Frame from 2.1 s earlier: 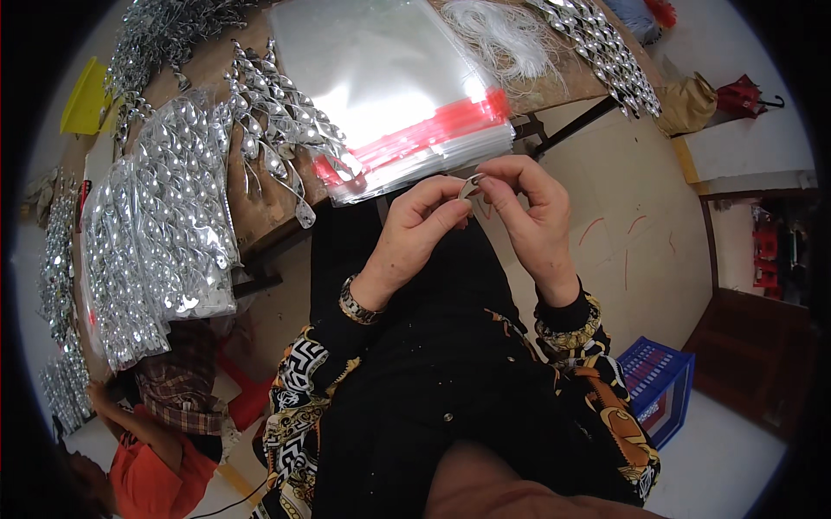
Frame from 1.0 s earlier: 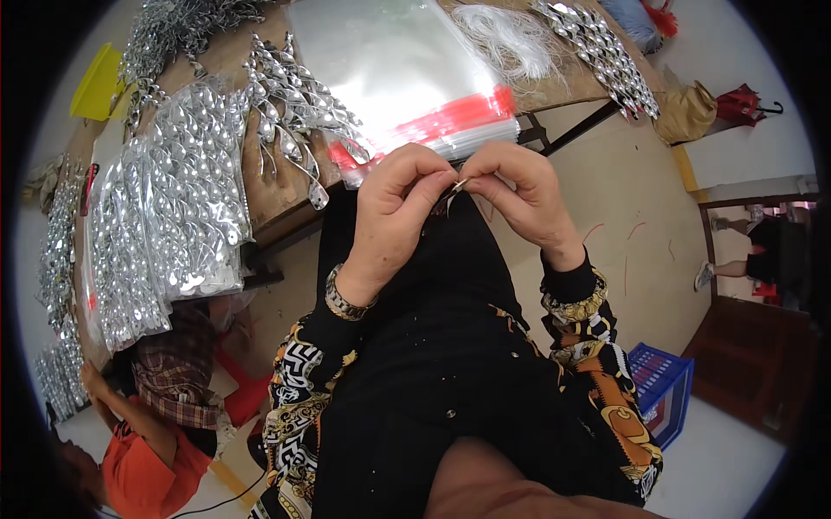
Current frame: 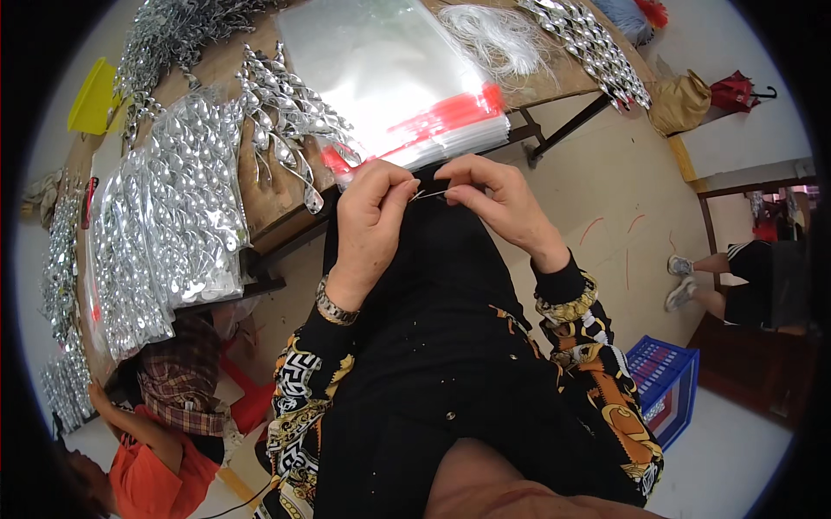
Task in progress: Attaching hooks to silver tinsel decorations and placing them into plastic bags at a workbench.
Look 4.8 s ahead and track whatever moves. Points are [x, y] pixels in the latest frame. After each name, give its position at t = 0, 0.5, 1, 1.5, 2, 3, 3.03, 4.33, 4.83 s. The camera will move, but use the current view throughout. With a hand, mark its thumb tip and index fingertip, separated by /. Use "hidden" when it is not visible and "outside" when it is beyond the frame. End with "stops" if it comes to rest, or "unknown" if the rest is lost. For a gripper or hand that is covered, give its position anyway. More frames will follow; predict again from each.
twisted silver ornament: [417, 196] [385, 211] [391, 203] hidden hidden hidden hidden hidden hidden
thin white string: [434, 193] [412, 214] [417, 189] [415, 190] [419, 193] [430, 166] [430, 166] [435, 166] [441, 168]
left hand: [410, 185]/[407, 187] [322, 184]/[334, 183] [349, 158]/[358, 160] [387, 148]/[392, 132] [406, 162]/[406, 139] [420, 177]/[426, 175] [422, 176]/[430, 176] [424, 178]/[426, 177] [428, 184]/[428, 181]
right hand: [454, 191]/[443, 182] [484, 229]/[476, 228] [469, 170]/[464, 166] [438, 164]/[427, 147] [432, 171]/[422, 154] [440, 165]/[438, 163] [440, 165]/[438, 163] [447, 162]/[442, 159] [461, 145]/[452, 162]

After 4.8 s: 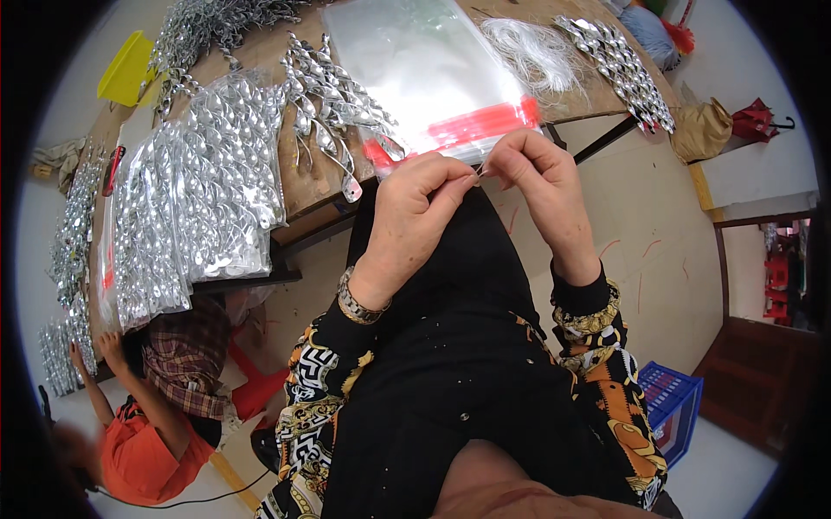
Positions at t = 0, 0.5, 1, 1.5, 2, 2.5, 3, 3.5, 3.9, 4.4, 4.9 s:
thin white string: [482, 169] [487, 168] [492, 167] [502, 162] [487, 168] [484, 175] [492, 182] [499, 191] [493, 183] stops
left hand: [468, 183]/[467, 180] [469, 184]/[469, 178] [467, 179]/[471, 175] [481, 176]/[488, 177] [485, 181]/[488, 178] [484, 181]/[490, 183] [482, 184]/[490, 188] [492, 197]/[499, 197] [487, 189]/[493, 192] stops
right hand: [502, 149]/[492, 165] [487, 166]/[497, 183] [515, 154]/[513, 167] [517, 173]/[513, 178] [504, 198]/[503, 189] [501, 203]/[498, 195] [508, 185]/[505, 186] [509, 187]/[509, 186] [522, 182]/[520, 177] [506, 188]/[507, 184] [505, 189]/[508, 186]

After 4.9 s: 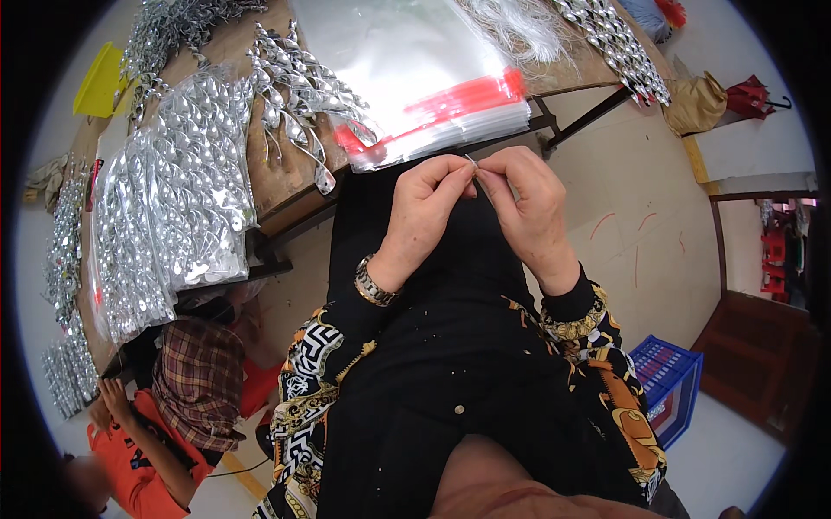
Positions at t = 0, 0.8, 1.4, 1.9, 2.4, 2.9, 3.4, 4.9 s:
thin white string: [471, 161] [471, 164] [472, 168] [472, 167] [481, 167] [496, 164] [524, 160] [508, 145]
left hand: [469, 170]/[477, 175] [465, 171]/[468, 174] [463, 168]/[469, 175] [465, 169]/[470, 174] [467, 171]/[476, 178] [476, 178]/[476, 180] [473, 181]/[475, 188] [485, 158]/[498, 161]
right hand: [489, 170]/[492, 167] [485, 170]/[487, 167] [484, 165]/[476, 164] [484, 165]/[479, 165] [495, 157]/[488, 159] [518, 144]/[514, 150] [592, 124]/[588, 128] [514, 150]/[499, 140]

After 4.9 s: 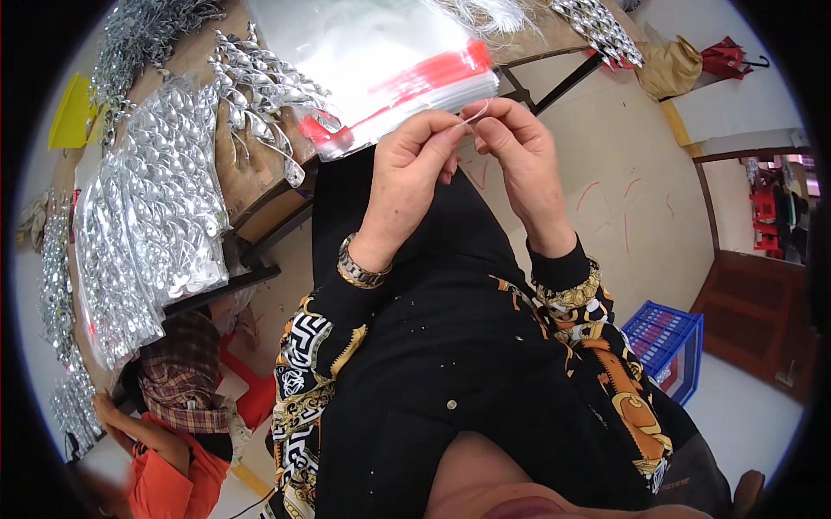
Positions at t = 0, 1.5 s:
thin white string: [476, 114] [505, 126]
left hand: [454, 130]/[468, 132] [464, 175]/[468, 166]
right hand: [484, 119]/[467, 111] [565, 73]/[557, 82]

